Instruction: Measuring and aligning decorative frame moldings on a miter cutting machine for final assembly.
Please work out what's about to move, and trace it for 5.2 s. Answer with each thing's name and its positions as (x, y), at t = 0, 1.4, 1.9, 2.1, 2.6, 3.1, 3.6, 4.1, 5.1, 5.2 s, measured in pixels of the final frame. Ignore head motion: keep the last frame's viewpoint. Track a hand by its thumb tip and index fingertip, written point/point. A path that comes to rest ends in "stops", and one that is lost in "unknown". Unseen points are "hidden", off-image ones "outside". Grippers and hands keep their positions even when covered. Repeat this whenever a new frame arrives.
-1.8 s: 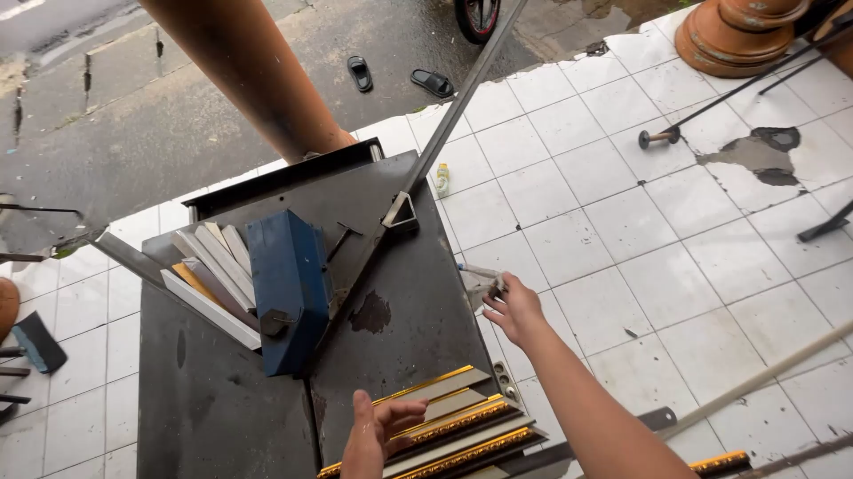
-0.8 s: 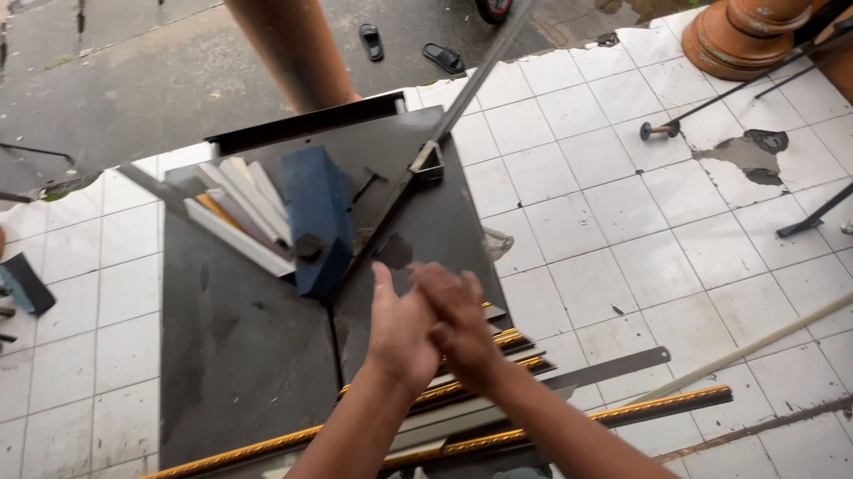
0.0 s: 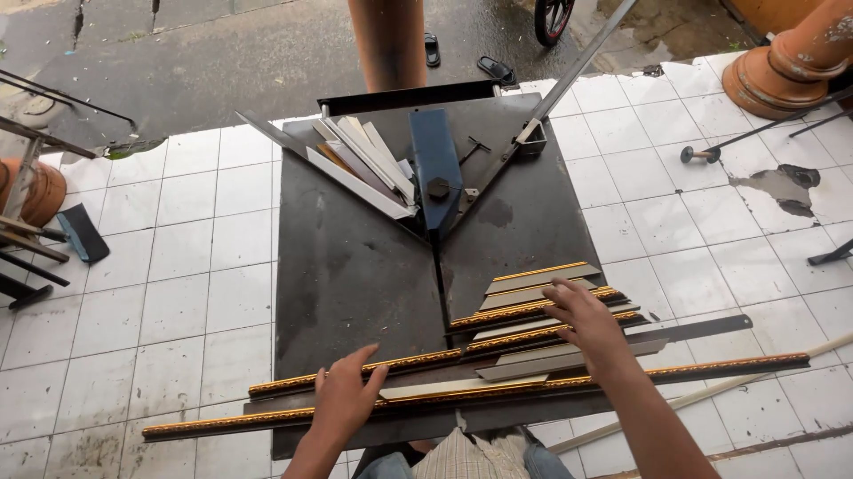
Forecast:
black and gold molding strip: (355, 373) (354, 275) (381, 252) (381, 241) (357, 224) (359, 214) (365, 201) stops
left hand: (385, 366)/(377, 347) (366, 310)/(371, 287) (355, 351)/(358, 329) (364, 340)/(366, 321) (384, 320)/(381, 301) (393, 286)/(386, 246) (397, 267)/(394, 230) (400, 276)/(404, 237) stops
right hand: (562, 286)/(549, 279) (433, 324)/(425, 330) (433, 302)/(436, 297) (428, 282)/(430, 276) (483, 242)/(488, 231) (513, 256)/(496, 237) stops

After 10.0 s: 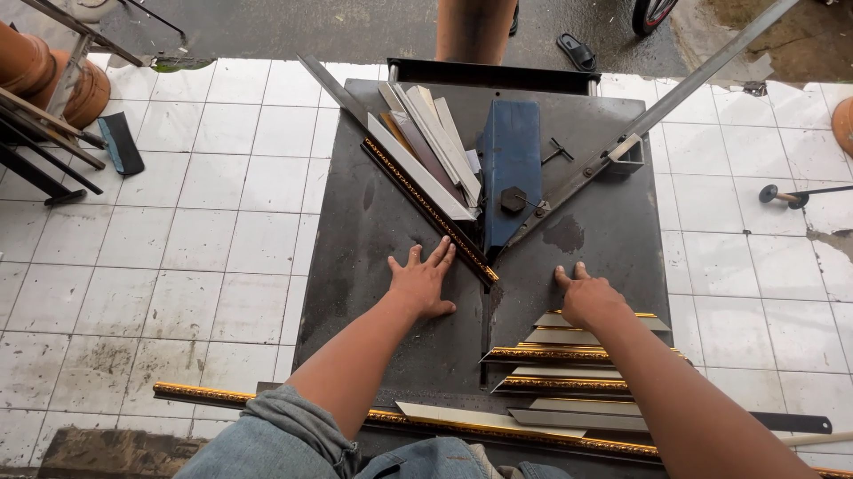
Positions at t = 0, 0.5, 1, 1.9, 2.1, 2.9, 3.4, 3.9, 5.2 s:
black and gold molding strip: (429, 210) (431, 209) (434, 171) (429, 211) (430, 212) (430, 213) (430, 212) (430, 212) (424, 191)
left hand: (451, 310)/(451, 249) (446, 303)/(452, 248) (453, 259)/(456, 211) (448, 305)/(453, 251) (443, 308)/(454, 252) (442, 308)/(454, 251) (442, 307)/(455, 250) (440, 307)/(454, 249) (445, 279)/(448, 230)
right hand: (577, 305)/(561, 271) (576, 305)/(561, 270) (578, 263)/(562, 232) (554, 297)/(557, 273) (563, 306)/(556, 275) (564, 304)/(552, 276) (567, 305)/(552, 274) (566, 305)/(552, 275) (554, 287)/(547, 254)

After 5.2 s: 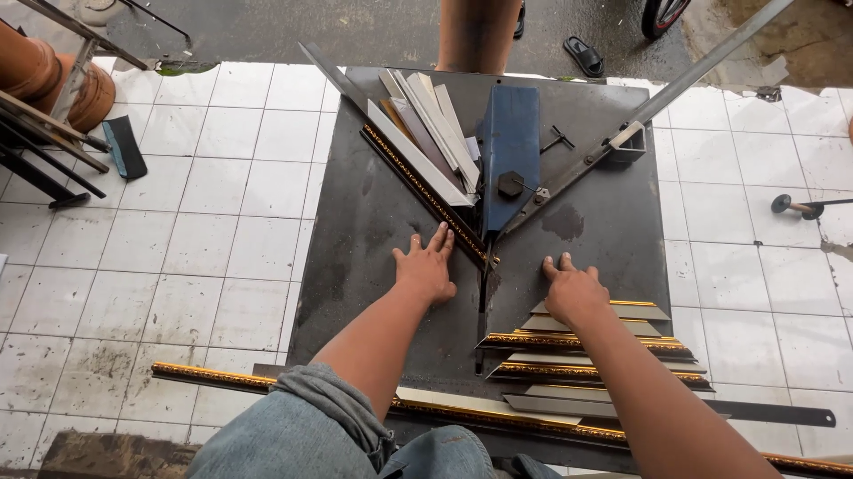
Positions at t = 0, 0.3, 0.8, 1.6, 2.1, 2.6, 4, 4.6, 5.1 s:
black and gold molding strip: (424, 197) (424, 213) (423, 221) (381, 375) (458, 398) (573, 371) (706, 321) (605, 366) (514, 355)
small molding offcut: (493, 261) (493, 261) (489, 298) outside outside outside hidden hidden hidden
left hand: (444, 288)/(448, 237) (446, 308)/(447, 255) (444, 314)/(446, 260) (453, 378)/(445, 373) (452, 408)/(435, 410) (574, 383)/(556, 388) (707, 341)/(705, 329) (622, 381)/(616, 351) (476, 391)/(480, 402)
right hand: (556, 296)/(550, 262) (556, 316)/(550, 279) (490, 294)/(502, 286) (533, 367)/(518, 414) (623, 363)/(619, 379) (803, 373)/(797, 393) (776, 280)/(760, 299) (620, 350)/(609, 356) (521, 355)/(517, 349)

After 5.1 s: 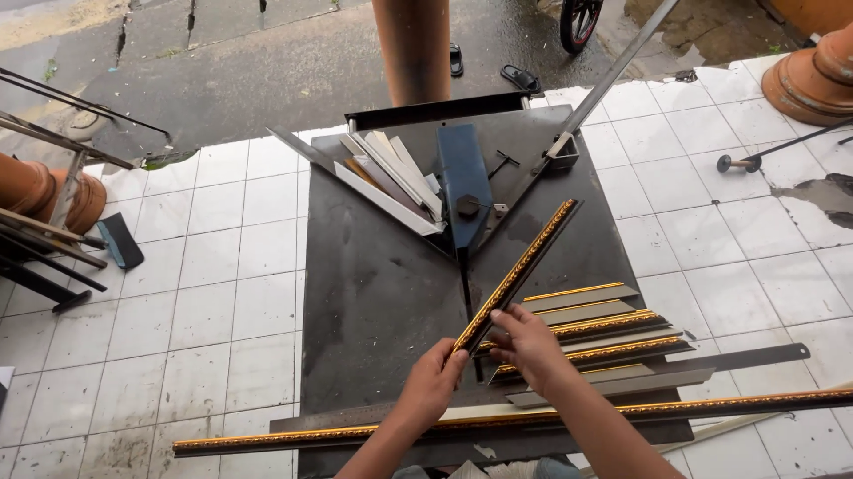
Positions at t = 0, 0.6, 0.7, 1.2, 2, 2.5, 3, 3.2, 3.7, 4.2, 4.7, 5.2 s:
black and gold molding strip: (488, 314) (505, 242) (507, 241) (502, 236) (508, 227) (503, 217) (506, 205) (508, 213) (509, 225) (520, 255) (518, 279) (551, 334)
small black and gold molding offcut: hidden hidden hidden hidden hidden hidden (453, 265) (453, 265) (454, 287) (410, 328) (363, 369) (412, 381)
left hand: (462, 351)/(469, 361) (437, 306)/(434, 289) (429, 295)/(426, 277) (431, 287)/(413, 239) (432, 286)/(413, 237) (430, 270)/(412, 223) (429, 261)/(410, 216) (430, 272)/(412, 225) (465, 291)/(450, 286) (421, 336)/(412, 329) (376, 372)/(367, 374) (416, 380)/(417, 391)
right hand: (494, 313)/(491, 310) (493, 275)/(505, 261) (506, 258)/(512, 242) (493, 254)/(508, 223) (490, 245)/(515, 210) (484, 230)/(512, 197) (483, 222)/(509, 189) (485, 232)/(511, 199) (485, 246)/(513, 213) (524, 269)/(526, 247) (504, 282)/(508, 279) (547, 356)/(534, 335)

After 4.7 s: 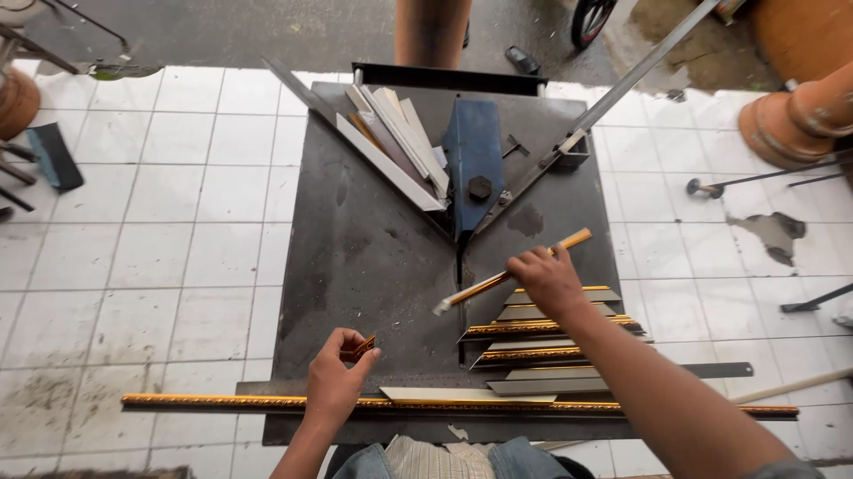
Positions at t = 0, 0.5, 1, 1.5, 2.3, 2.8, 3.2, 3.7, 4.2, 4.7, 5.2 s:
black and gold molding strip: (514, 271) (538, 329) (553, 326) stops
gray mitered molding piece: (581, 386) (581, 386) (581, 386) (581, 386) (581, 386) (581, 386) (581, 386) (581, 386) (572, 382) (572, 380) (554, 339)
small black and gold molding offcut: (364, 346) (422, 367) (507, 374) (687, 329) (685, 243) hidden hidden hidden hidden hidden hidden
left hand: (376, 350)/(365, 351) (425, 365)/(423, 376) (496, 393)/(506, 358) (553, 326)/(528, 367) (665, 301)/(659, 310) (597, 285)/(650, 314) (680, 253)/(716, 253) (550, 290)/(567, 290) (491, 362)/(488, 359) (494, 353)/(494, 351) (493, 375)/(492, 376)
right hand: (511, 274)/(515, 271) (543, 353)/(534, 331) (509, 356)/(491, 340) (687, 304)/(669, 297) (710, 235)/(684, 237) (709, 232)/(685, 233) (743, 316)/(688, 284) (617, 351)/(615, 330) (563, 392)/(553, 363) (586, 392)/(580, 381) (571, 347)/(557, 337)

